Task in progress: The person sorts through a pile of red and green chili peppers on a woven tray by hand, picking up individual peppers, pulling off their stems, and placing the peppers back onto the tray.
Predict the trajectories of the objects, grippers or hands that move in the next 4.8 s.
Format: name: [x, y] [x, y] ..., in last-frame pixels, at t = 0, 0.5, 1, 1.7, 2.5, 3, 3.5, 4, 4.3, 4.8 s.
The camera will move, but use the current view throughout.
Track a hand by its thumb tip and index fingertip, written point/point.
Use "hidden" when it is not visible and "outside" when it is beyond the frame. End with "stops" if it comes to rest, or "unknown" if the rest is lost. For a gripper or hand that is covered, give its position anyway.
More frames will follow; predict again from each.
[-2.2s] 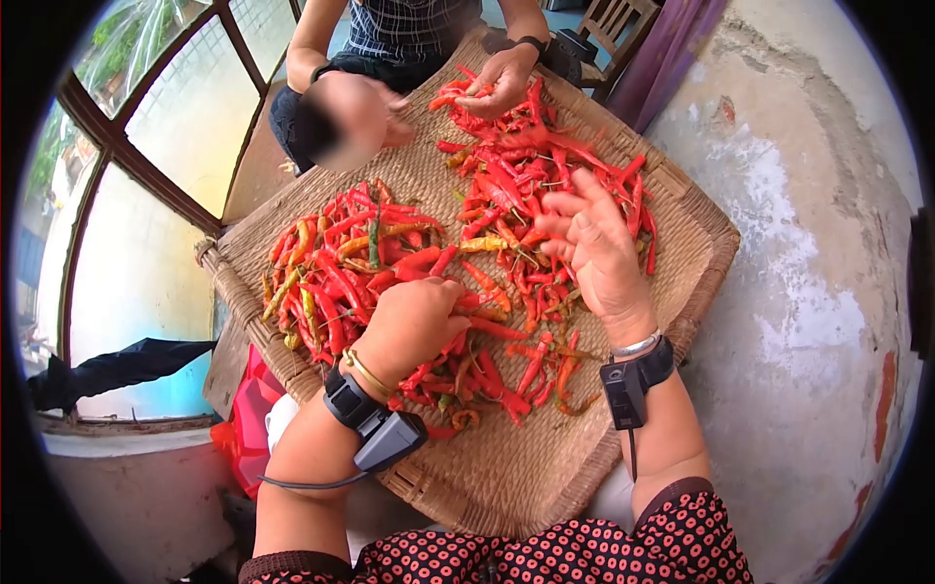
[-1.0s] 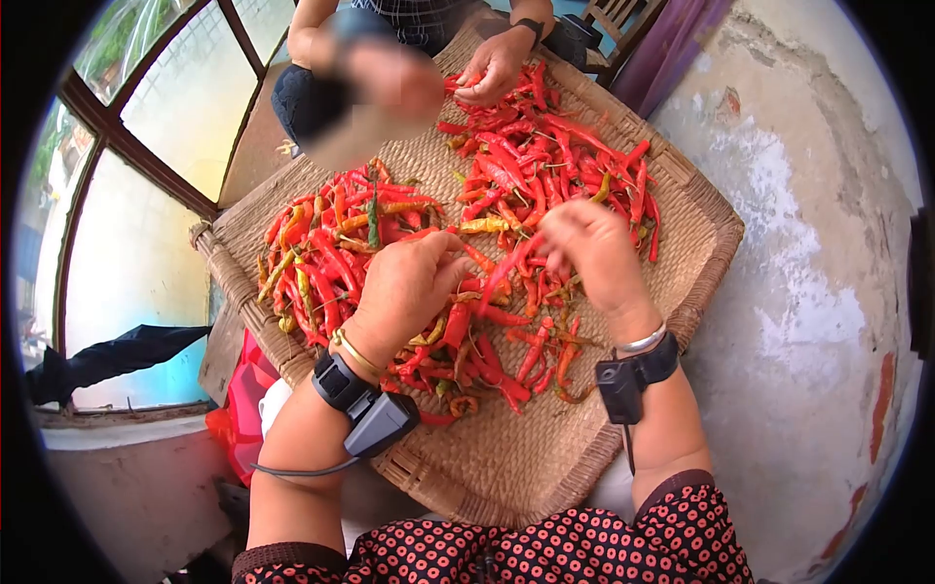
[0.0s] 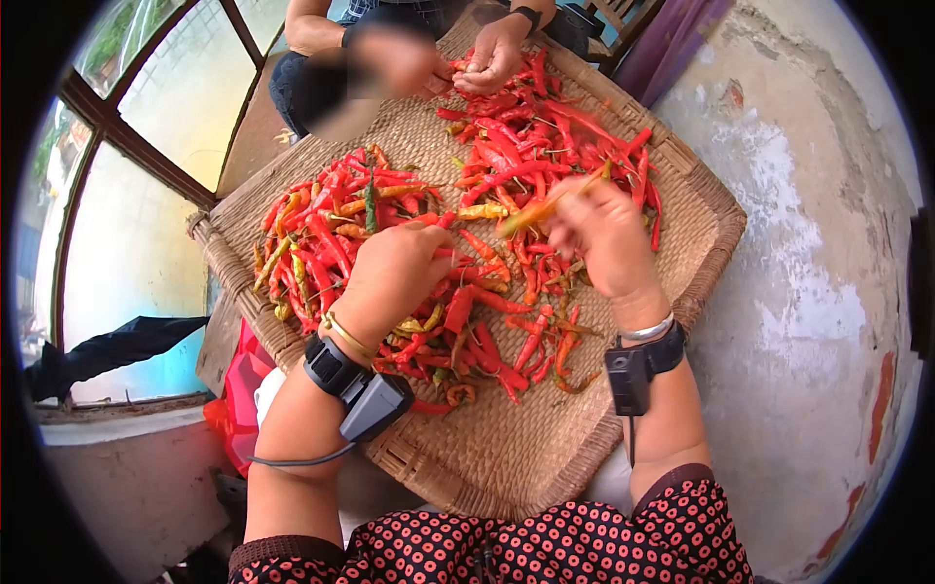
yellow-green chili pepper: [552, 201] [549, 152] [549, 152] [549, 152] [549, 152] [549, 152] [549, 152] [549, 152] [549, 152] hidden
wrinkled red chili pepper: hidden hidden [491, 271] [532, 205] hidden hidden hidden hidden hidden hidden
thick red chili pepper: hidden hidden hidden hidden [487, 229] [537, 160] [537, 160] [537, 160] [537, 160] hidden
orange-red chili pepper: hidden hidden hidden hidden hidden hidden hidden [518, 269] [523, 164] [523, 164]
short orange chili pepper: hidden hidden hidden hidden hidden hidden hidden [478, 288] [482, 291] [515, 259]
left hand: [451, 266]/[443, 248] [433, 286]/[427, 269] [474, 289]/[470, 269] [448, 234]/[446, 241] [474, 280]/[471, 266] [469, 310]/[478, 285] [463, 307]/[466, 286] [451, 275]/[452, 259] [461, 298]/[463, 282] [490, 274]/[493, 263]
right hand: [555, 201]/[540, 201] [508, 244]/[493, 231] [501, 246]/[494, 239] [566, 190]/[537, 187] [523, 242]/[511, 233] [513, 299]/[502, 280] [517, 321]/[520, 305] [548, 277]/[545, 273] [554, 212]/[547, 199] [514, 263]/[505, 252]

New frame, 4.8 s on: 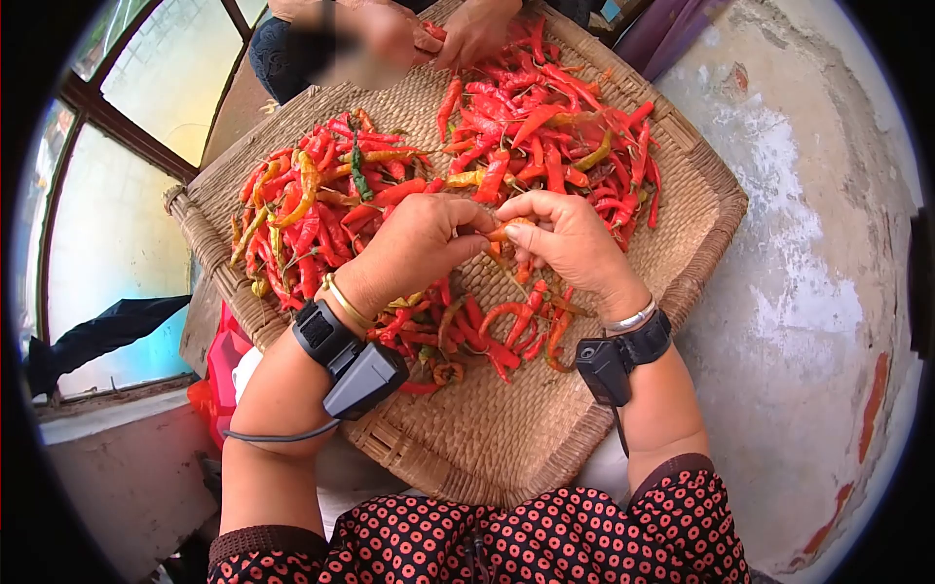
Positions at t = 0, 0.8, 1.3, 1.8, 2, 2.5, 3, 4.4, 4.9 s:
short orange chili pepper: [508, 229] [559, 121] stops
slim tapered orange chili pepper: [479, 227] [488, 237] [507, 233] [583, 97] [584, 138] stops
small yellow-brown chili pepper: hidden [488, 274] [488, 274] [488, 274] [488, 274] [488, 274] [488, 274] [499, 245] [425, 115]
left hand: [481, 245]/[484, 233] [461, 241]/[481, 211] [480, 235]/[477, 227] [480, 256]/[487, 240] [478, 257]/[492, 224] [480, 267]/[489, 233] [498, 249]/[502, 234] [467, 250]/[463, 242] [479, 233]/[485, 218]
right hand: [508, 234]/[498, 222] [512, 245]/[509, 225] [502, 248]/[506, 230] [568, 166]/[569, 155] [506, 252]/[511, 236] [518, 237]/[518, 236] [519, 244]/[520, 236] [511, 263]/[516, 245] [514, 278]/[514, 254]

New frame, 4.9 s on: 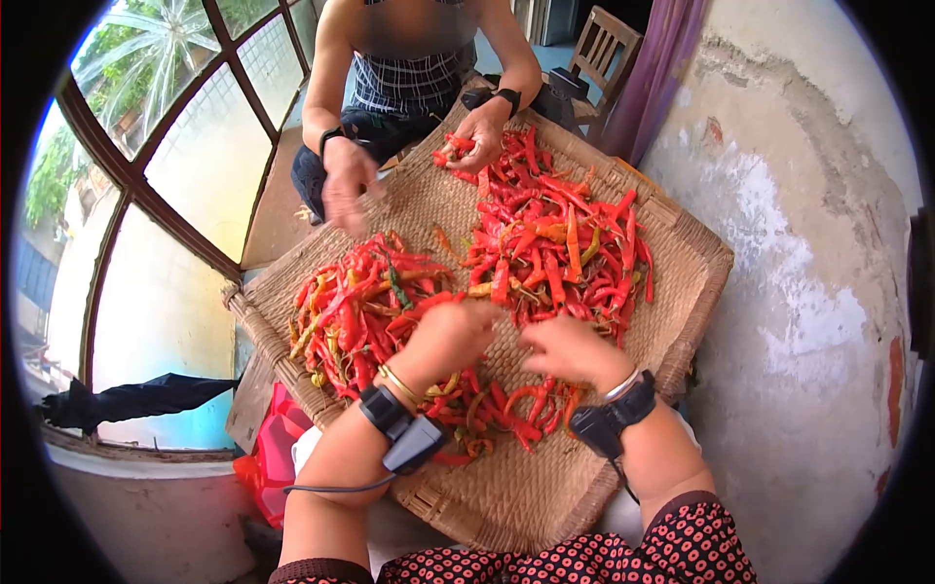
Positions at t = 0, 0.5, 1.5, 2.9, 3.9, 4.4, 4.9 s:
small curved orange-red chili pepper: hidden hidden hidden [462, 227] [427, 229] stops
left hand: [495, 332]/[498, 320] [498, 383]/[492, 372] [486, 396]/[487, 382] [486, 287]/[493, 277] [487, 373]/[485, 364] [499, 330]/[500, 327] [489, 321]/[492, 319]
right hand: [527, 365]/[526, 345] [527, 377]/[528, 375] [526, 391]/[530, 390] [554, 287]/[546, 288] [504, 351]/[502, 341] [501, 352]/[497, 341] [504, 359]/[506, 358]

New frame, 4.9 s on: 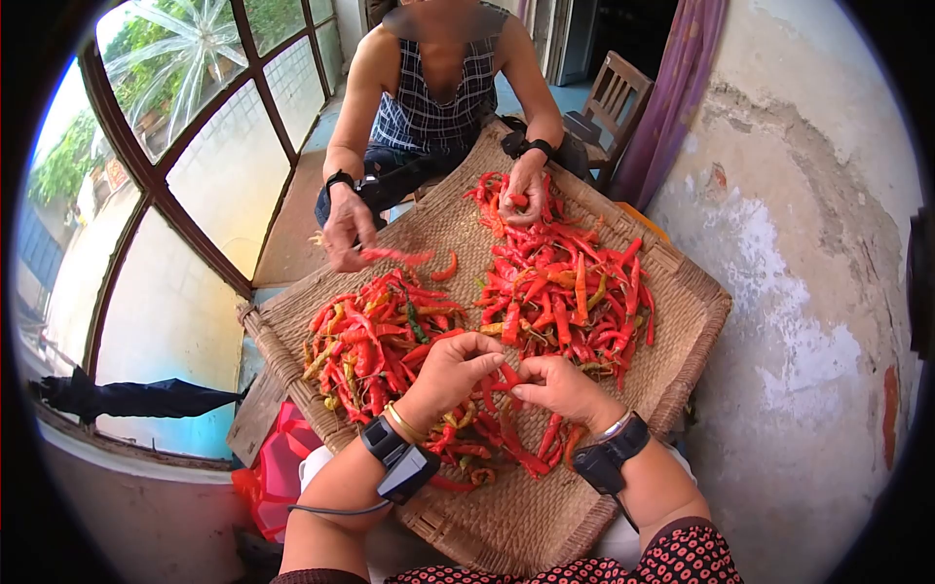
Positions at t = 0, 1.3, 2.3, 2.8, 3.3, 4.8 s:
short red chili pepper: [507, 375] [466, 266] hidden hidden hidden hidden
left hand: [501, 358]/[503, 356] [510, 353]/[510, 343] [482, 398]/[482, 384] [481, 385]/[477, 381] [484, 386]/[482, 385] [481, 327]/[478, 294]
right hand: [512, 394]/[513, 393] [505, 388]/[507, 389] [548, 337]/[536, 335] [530, 352]/[523, 347] [517, 393]/[521, 380] [521, 425]/[530, 411]

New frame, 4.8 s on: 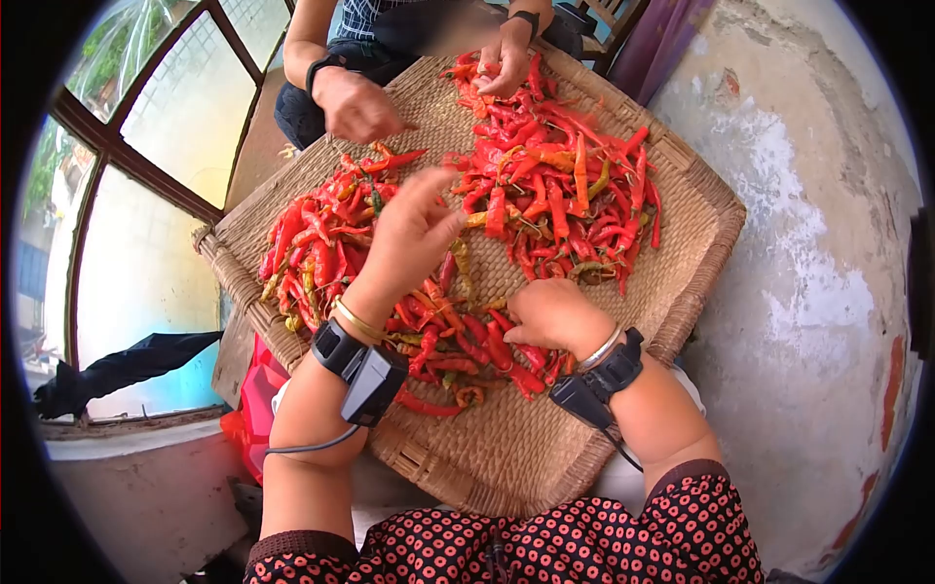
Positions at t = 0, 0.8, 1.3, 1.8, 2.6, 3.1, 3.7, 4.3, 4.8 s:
plump pointed red chili pepper: [500, 347] [513, 270] [516, 243] [470, 201] [441, 180] [441, 180] [441, 180] hidden hidden
bright red chili pepper: hidden hidden hidden hidden hidden [524, 252] [428, 132] hidden hidden
curved yellow-green chili pepper: hidden hidden hidden hidden hidden hidden [497, 285] [465, 197] [443, 174]
small yellowish chili pepper: hidden hidden hidden hidden hidden hidden [501, 316] [501, 316] [496, 292]
left hand: [459, 216]/[454, 176] [518, 285]/[516, 280] [519, 275]/[524, 281] [487, 229]/[496, 227] [475, 263]/[476, 246] [513, 288]/[512, 271] [462, 205]/[461, 189] [467, 204]/[480, 207] [487, 273]/[487, 266]
right hand: [512, 337]/[522, 319] [514, 269]/[523, 277] [521, 250]/[528, 254] [490, 297]/[472, 261] [511, 313]/[502, 304] [522, 247]/[519, 256] [514, 272]/[516, 273] [519, 254]/[516, 256] [504, 330]/[499, 313]

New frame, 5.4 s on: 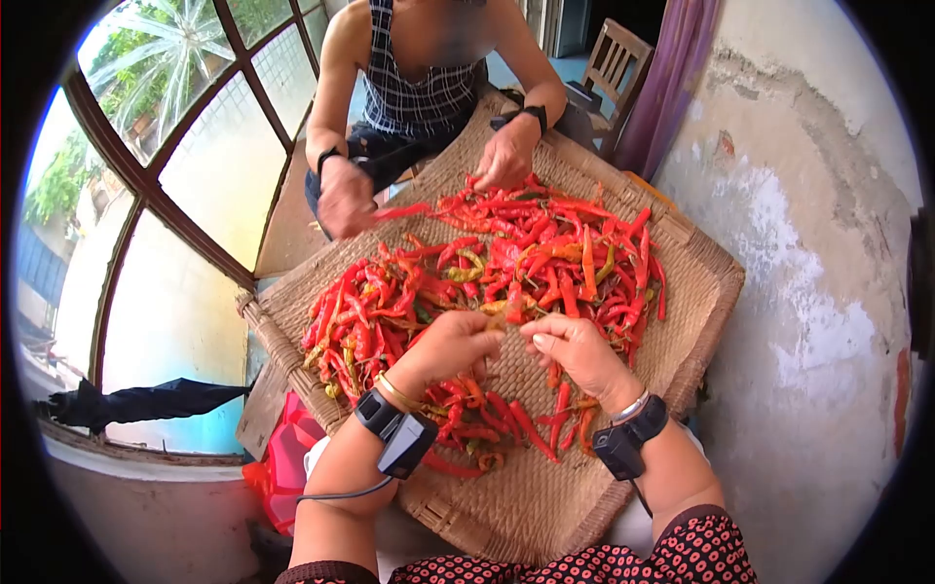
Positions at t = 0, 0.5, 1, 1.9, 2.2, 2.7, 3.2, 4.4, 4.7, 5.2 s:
slender red chili pepper: hidden hidden hidden [524, 397] [520, 373] [512, 338] hidden hidden hidden hidden
left hand: [503, 341]/[503, 338] [479, 335]/[472, 308] [472, 354]/[472, 338] [482, 307]/[487, 291] [511, 341]/[515, 319] [490, 347]/[492, 349] [483, 356]/[490, 334] [488, 384]/[478, 366] [481, 392]/[472, 376] [486, 381]/[479, 376]
right hand: [534, 338]/[518, 334] [500, 443]/[476, 421] [505, 424]/[497, 406] [517, 392]/[507, 389] [519, 368]/[512, 365] [527, 341]/[524, 342] [511, 392]/[512, 372] [579, 274]/[580, 253] [542, 354]/[550, 349] [543, 379]/[549, 372]

